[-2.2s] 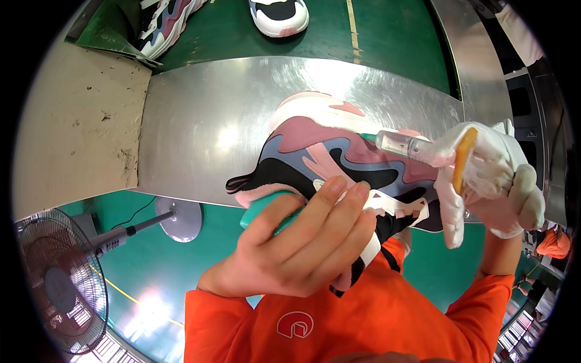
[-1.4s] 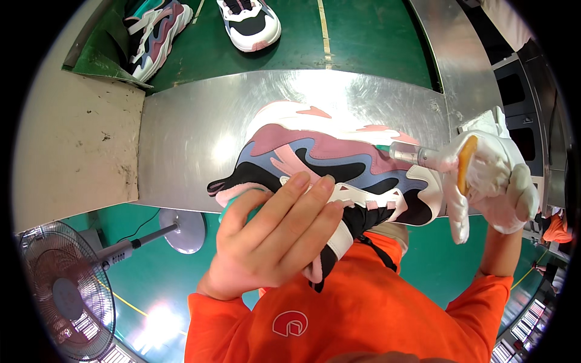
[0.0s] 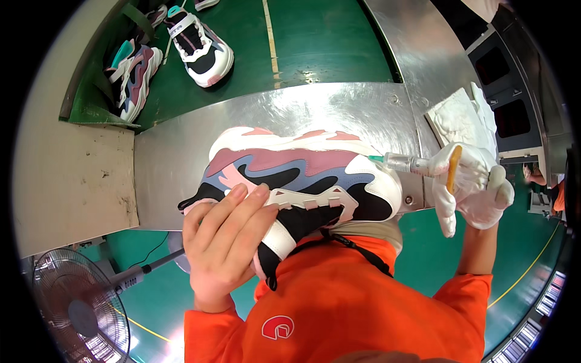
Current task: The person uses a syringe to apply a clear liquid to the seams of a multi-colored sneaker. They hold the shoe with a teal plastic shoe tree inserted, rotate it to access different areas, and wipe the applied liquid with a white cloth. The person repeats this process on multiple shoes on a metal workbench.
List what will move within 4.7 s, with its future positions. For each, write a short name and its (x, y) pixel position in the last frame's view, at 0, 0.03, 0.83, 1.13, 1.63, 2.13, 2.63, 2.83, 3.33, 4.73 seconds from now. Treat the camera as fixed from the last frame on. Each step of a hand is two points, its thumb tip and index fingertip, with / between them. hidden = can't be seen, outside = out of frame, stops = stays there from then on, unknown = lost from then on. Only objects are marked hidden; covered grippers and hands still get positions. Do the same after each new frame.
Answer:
multi-colored sneaker with teal shoe tree: (295, 186) (297, 186) (313, 193) (318, 190) (322, 189) (333, 173) (339, 145) (337, 137) (343, 162) (336, 171)
clear syringe with teal tip: (421, 166) (423, 167) (436, 188) (437, 194) (442, 204) (427, 203) (399, 187) (403, 184) (441, 179) (454, 177)
left hand: (263, 223)/(269, 210) (265, 224)/(269, 209) (294, 240)/(281, 227) (307, 237)/(289, 228) (307, 233)/(294, 225) (309, 221)/(297, 188) (309, 167)/(291, 121) (307, 149)/(291, 114) (313, 210)/(303, 167) (299, 219)/(298, 176)
right hand: (515, 199)/(426, 168) (516, 200)/(427, 169) (495, 222)/(435, 186) (486, 230)/(436, 196) (484, 247)/(438, 205) (430, 287)/(423, 209) (388, 270)/(402, 244) (390, 263)/(400, 220) (418, 248)/(437, 200) (490, 216)/(452, 180)

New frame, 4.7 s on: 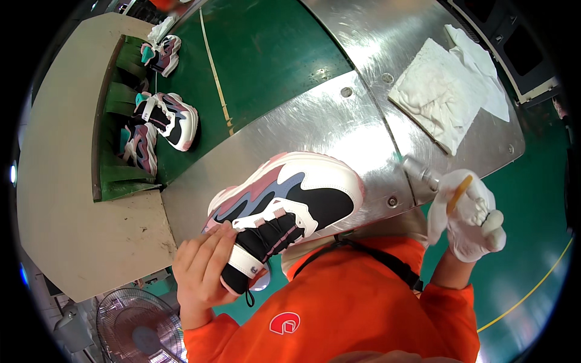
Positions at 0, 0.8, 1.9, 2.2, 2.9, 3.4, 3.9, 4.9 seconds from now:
multi-colored sneaker with teal shoe tree: (277, 211) (283, 208) (286, 182) (283, 186) (293, 234) (285, 240) (248, 253) (252, 213)
clear syringe with teal tip: (433, 180) (399, 189) (450, 132) (429, 127) (409, 95) (449, 163) (466, 131) (337, 147)
left hand: (246, 260)/(228, 230) (259, 260)/(234, 229) (241, 254)/(244, 168) (328, 179)/(338, 138) (343, 222)/(349, 175) (336, 219)/(333, 173) (193, 239)/(139, 150) (191, 154)/(208, 77)
right hand: (492, 236)/(439, 181) (445, 213)/(403, 199) (428, 211)/(446, 139) (392, 198)/(417, 135) (377, 149)/(387, 108) (398, 191)/(414, 164) (431, 173)/(452, 123) (507, 334)/(391, 197)

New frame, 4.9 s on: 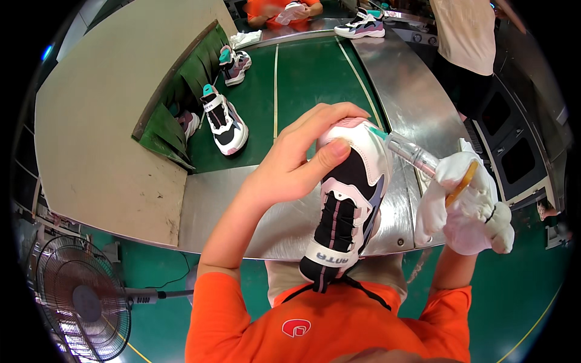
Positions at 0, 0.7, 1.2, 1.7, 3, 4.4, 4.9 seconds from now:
multi-colored sneaker with teal shoe tree: (350, 198) (338, 195) (341, 202) (344, 209) (332, 228) (313, 224) (308, 223)
clear syringe with teal tip: (427, 163) (400, 157) (389, 164) (390, 175) (414, 238) (425, 252) (423, 257)
left hand: (349, 146)/(356, 116) (313, 142)/(321, 114) (295, 148)/(303, 126) (291, 150)/(299, 133) (286, 155)/(297, 140) (271, 152)/(281, 152) (270, 155)/(279, 156)
right hand: (490, 252)/(442, 174) (477, 207)/(427, 152) (461, 196)/(411, 157) (459, 207)/(412, 172) (471, 281)/(424, 246) (455, 303)/(447, 278) (447, 309)/(449, 288)

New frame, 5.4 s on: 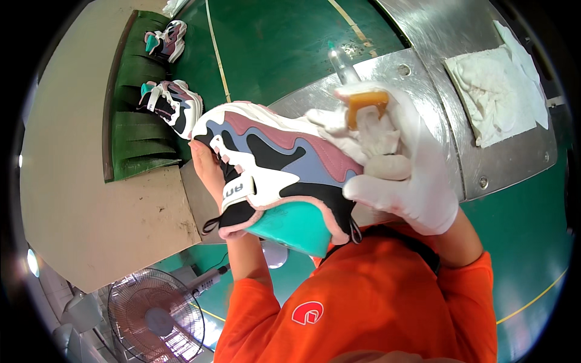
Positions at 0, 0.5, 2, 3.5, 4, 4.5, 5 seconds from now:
multi-colored sneaker with teal shoe tree: (277, 168) (293, 170) (290, 176) (272, 158) (287, 164) (293, 164) (296, 166)
clear syringe with teal tip: (350, 79) (483, 141) (411, 173) (408, 133) (398, 138) (398, 134) (396, 141)
left hand: (199, 141)/(213, 130) (201, 165)/(206, 150) (196, 166)/(210, 155) (213, 176)/(215, 165) (242, 218)/(257, 207) (248, 219)/(264, 207) (256, 229)/(275, 220)
right hand: (368, 190)/(350, 98) (469, 220)/(478, 144) (455, 265)/(427, 200) (446, 224)/(420, 148) (428, 233)/(410, 173) (426, 224)/(406, 146) (411, 221)/(399, 162)

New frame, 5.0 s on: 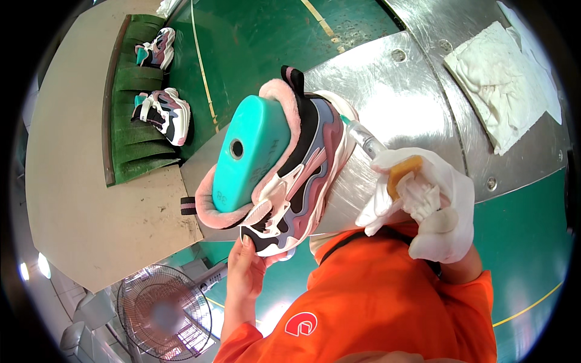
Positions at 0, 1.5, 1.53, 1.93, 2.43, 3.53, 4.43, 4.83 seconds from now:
multi-colored sneaker with teal shoe tree: (283, 171) (322, 173) (316, 173) (293, 158) (310, 206) (317, 213) stops
clear syringe with teal tip: (376, 150) (392, 179) (395, 182) (478, 151) (449, 143) (412, 127) (403, 119) (425, 82)
left hand: (244, 236)/(265, 225) (317, 268)/(335, 245) (311, 267)/(330, 245) (234, 191)/(194, 161) (290, 240)/(281, 232) (308, 245)/(300, 238) (313, 245)/(308, 240) (315, 240)/(313, 237)
right hand: (391, 241)/(379, 174) (431, 268)/(403, 179) (434, 274)/(405, 180) (441, 253)/(471, 156) (438, 218)/(426, 179) (433, 189)/(410, 185) (433, 169)/(397, 170) (448, 163)/(411, 135)

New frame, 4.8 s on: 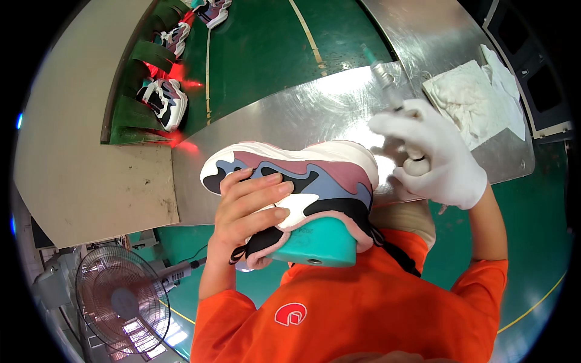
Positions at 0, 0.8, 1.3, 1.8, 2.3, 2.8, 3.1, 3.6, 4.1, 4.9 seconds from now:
multi-colored sneaker with teal shoe tree: (292, 191) (299, 184) (303, 183) (302, 182) (305, 182) (302, 183) (303, 185) (299, 182) (301, 184) (283, 136)
clear syringe with teal tip: (392, 93) (465, 136) (423, 136) (391, 133) (390, 135) (411, 135) (391, 132) (382, 125) (413, 133) (452, 143)
left hand: (286, 220)/(286, 212) (286, 220)/(283, 201) (285, 219)/(280, 204) (288, 218)/(285, 203) (286, 218)/(289, 200) (274, 227)/(284, 198) (279, 231)/(288, 200) (279, 221)/(285, 198) (279, 225)/(283, 202) (270, 147)/(236, 113)
right hand: (409, 162)/(376, 131) (436, 221)/(457, 141) (418, 196)/(404, 155) (388, 180)/(371, 160) (388, 172)/(377, 154) (410, 176)/(386, 152) (396, 172)/(369, 161) (401, 167)/(365, 159) (410, 188)/(390, 149) (414, 191)/(444, 143)

